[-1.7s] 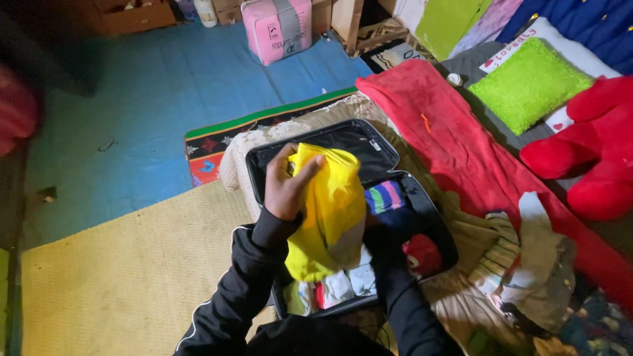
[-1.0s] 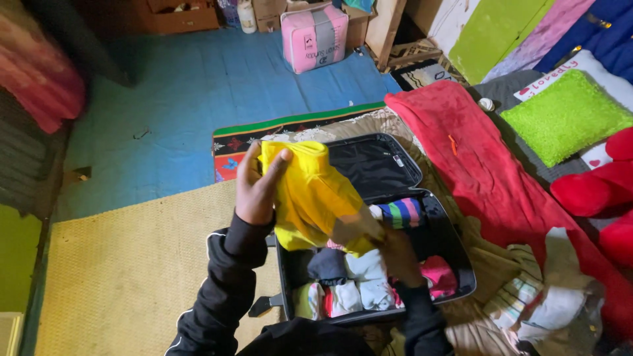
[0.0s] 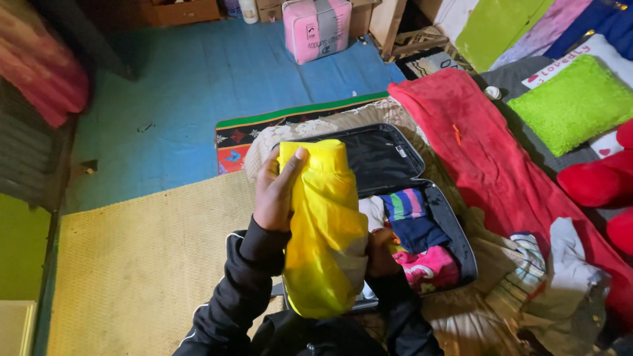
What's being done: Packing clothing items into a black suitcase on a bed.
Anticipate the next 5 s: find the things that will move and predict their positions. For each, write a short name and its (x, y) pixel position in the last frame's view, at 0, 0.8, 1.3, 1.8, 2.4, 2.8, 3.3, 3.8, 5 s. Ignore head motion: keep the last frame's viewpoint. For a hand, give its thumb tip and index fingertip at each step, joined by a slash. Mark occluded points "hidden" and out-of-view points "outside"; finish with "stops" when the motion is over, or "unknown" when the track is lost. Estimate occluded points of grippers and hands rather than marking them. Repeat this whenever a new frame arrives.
yellow and grey garment: (324, 229) (326, 271) (335, 246) (311, 211) (343, 211) (377, 193) (334, 251) (325, 278) (333, 268)
left hand: (301, 154)/(308, 145) (309, 195)/(314, 181) (307, 258)/(322, 230) (304, 217)/(303, 202) (341, 237)/(339, 223) (285, 203)/(290, 203) (313, 247)/(326, 249) (312, 266)/(323, 269) (320, 258)/(302, 249)
right hand: (344, 265)/(335, 237) (359, 249)/(351, 226) (365, 184)/(342, 188) (385, 209)/(364, 218) (359, 224)/(355, 215) (382, 204)/(393, 190) (338, 234)/(333, 227) (349, 259)/(354, 256) (345, 258)/(341, 259)

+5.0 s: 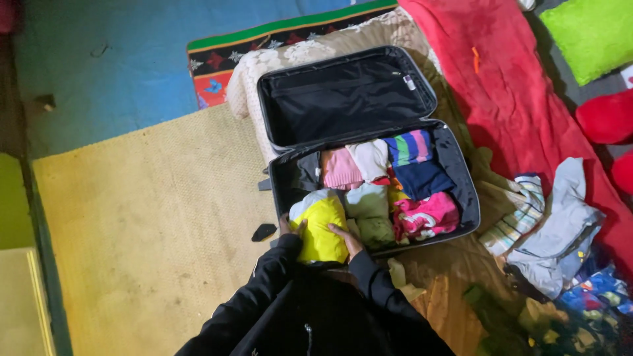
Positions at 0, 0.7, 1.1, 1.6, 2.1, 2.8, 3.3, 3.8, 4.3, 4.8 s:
yellow and grey garment: (320, 226) (314, 204) (316, 195) (319, 201) (313, 198) (310, 199) (310, 212) stops
white striped garment with purple trim: (515, 214) (515, 214) (515, 214) (515, 214) (515, 214) (515, 214) (515, 214) (515, 214) (515, 214) (529, 205)
left hand: (307, 217)/(288, 209) (304, 215)/(300, 199) (308, 203)/(311, 185) (315, 222)/(317, 185) (311, 214)/(312, 182) (301, 206)/(300, 190) (337, 271)/(339, 249) (372, 259)/(383, 244) (374, 252)/(379, 231) (378, 245)/(380, 228)
right hand: (330, 225)/(327, 223) (317, 208)/(323, 201) (322, 214)/(338, 196) (322, 220)/(325, 198) (324, 213)/(323, 186) (330, 214)/(321, 185) (353, 265)/(356, 252) (414, 294)/(420, 291) (490, 217)/(505, 221) (525, 222)/(524, 217)

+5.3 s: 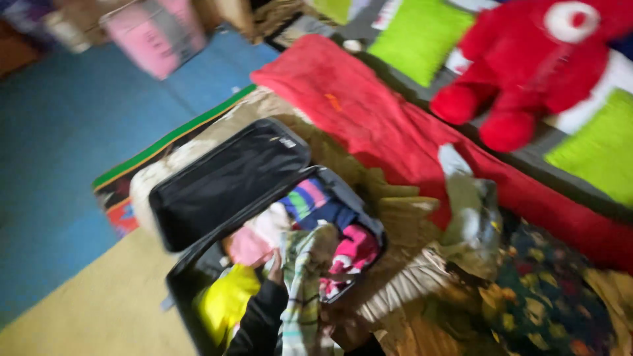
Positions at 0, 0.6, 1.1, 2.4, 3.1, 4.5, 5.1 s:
white striped garment with purple trim: (305, 282) (239, 296) (197, 335) (208, 320) (197, 346) (178, 338) (195, 320)
left hand: (315, 281)/(317, 277) (247, 348)/(242, 330) (177, 345)/(167, 316) (206, 303)/(212, 299) (172, 347)/(176, 310) outside/(148, 309) (185, 312)/(178, 300)
right hand: (331, 311)/(326, 309) (281, 273)/(274, 267) (205, 342)/(204, 304) outside/(180, 351) (196, 318)/(189, 307) (162, 316)/(177, 301) (176, 305)/(194, 293)

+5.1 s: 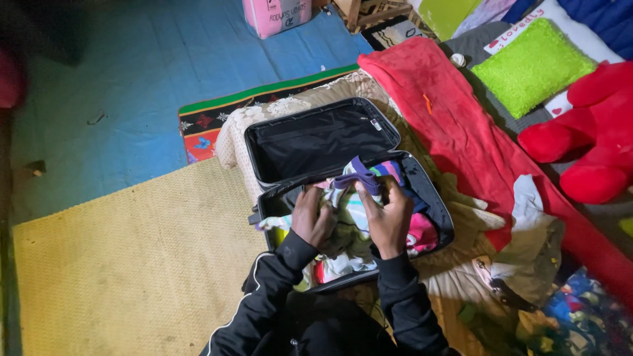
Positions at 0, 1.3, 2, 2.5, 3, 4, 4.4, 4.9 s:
white striped garment with purple trim: (344, 210) (351, 227) (363, 224) (362, 226) (364, 234) (301, 207) (309, 229) (322, 215)
left hand: (328, 205)/(322, 195) (323, 209)/(322, 188) (338, 213)/(346, 188) (338, 216)/(343, 195) (338, 229)/(341, 212) (293, 183)/(294, 166) (296, 212)/(307, 213) (307, 210)/(309, 210)
right hand: (359, 184)/(368, 183) (349, 208)/(354, 198) (372, 207)/(373, 188) (373, 212)/(375, 198) (374, 220)/(374, 207) (323, 246)/(321, 206) (322, 248)/(321, 233) (343, 221)/(339, 214)

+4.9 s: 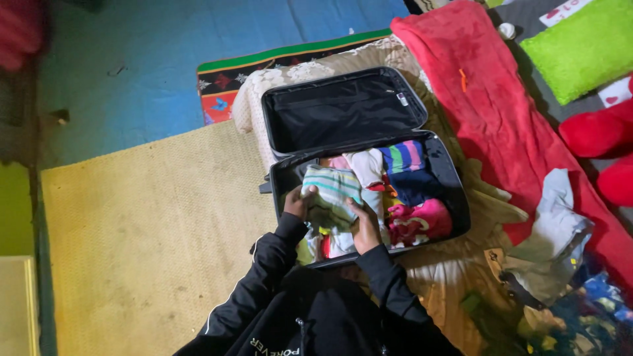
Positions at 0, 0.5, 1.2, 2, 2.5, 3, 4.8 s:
white striped garment with purple trim: (330, 196) (336, 191) (342, 210) (341, 214) (329, 214) (321, 224) (313, 219)
left hand: (315, 189)/(317, 189) (321, 205)/(324, 200) (313, 191)/(330, 192) (321, 204)/(328, 211) (323, 214)/(311, 209) (308, 234)/(303, 213) (310, 241)/(312, 241)
right hand: (351, 204)/(348, 197) (340, 199)/(328, 198) (357, 234)/(354, 214) (366, 217)/(363, 204) (340, 214)/(345, 207) (337, 228)/(340, 201) (371, 279)/(368, 275)

